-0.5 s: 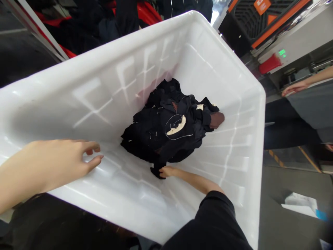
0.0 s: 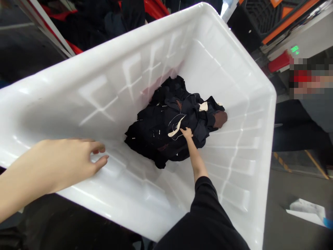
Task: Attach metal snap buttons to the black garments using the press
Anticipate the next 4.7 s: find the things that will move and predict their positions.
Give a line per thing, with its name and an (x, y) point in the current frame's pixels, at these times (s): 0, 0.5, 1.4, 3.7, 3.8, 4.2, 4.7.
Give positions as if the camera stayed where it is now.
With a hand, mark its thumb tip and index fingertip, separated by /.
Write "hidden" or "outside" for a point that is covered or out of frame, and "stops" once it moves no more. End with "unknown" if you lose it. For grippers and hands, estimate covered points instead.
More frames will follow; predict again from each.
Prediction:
black zip jacket with cream lining: (174, 126) (179, 143) hidden hidden hidden hidden hidden
right hand: (183, 129)/(186, 128) (196, 144)/(194, 142) unknown

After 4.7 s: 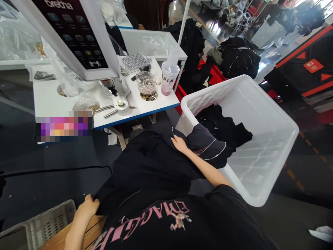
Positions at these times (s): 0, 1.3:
black zip jacket with cream lining: (153, 167) (147, 164)
left hand: (96, 199)/(96, 196) (125, 179)/(117, 183)
right hand: (170, 140)/(170, 141) (161, 144)/(162, 142)

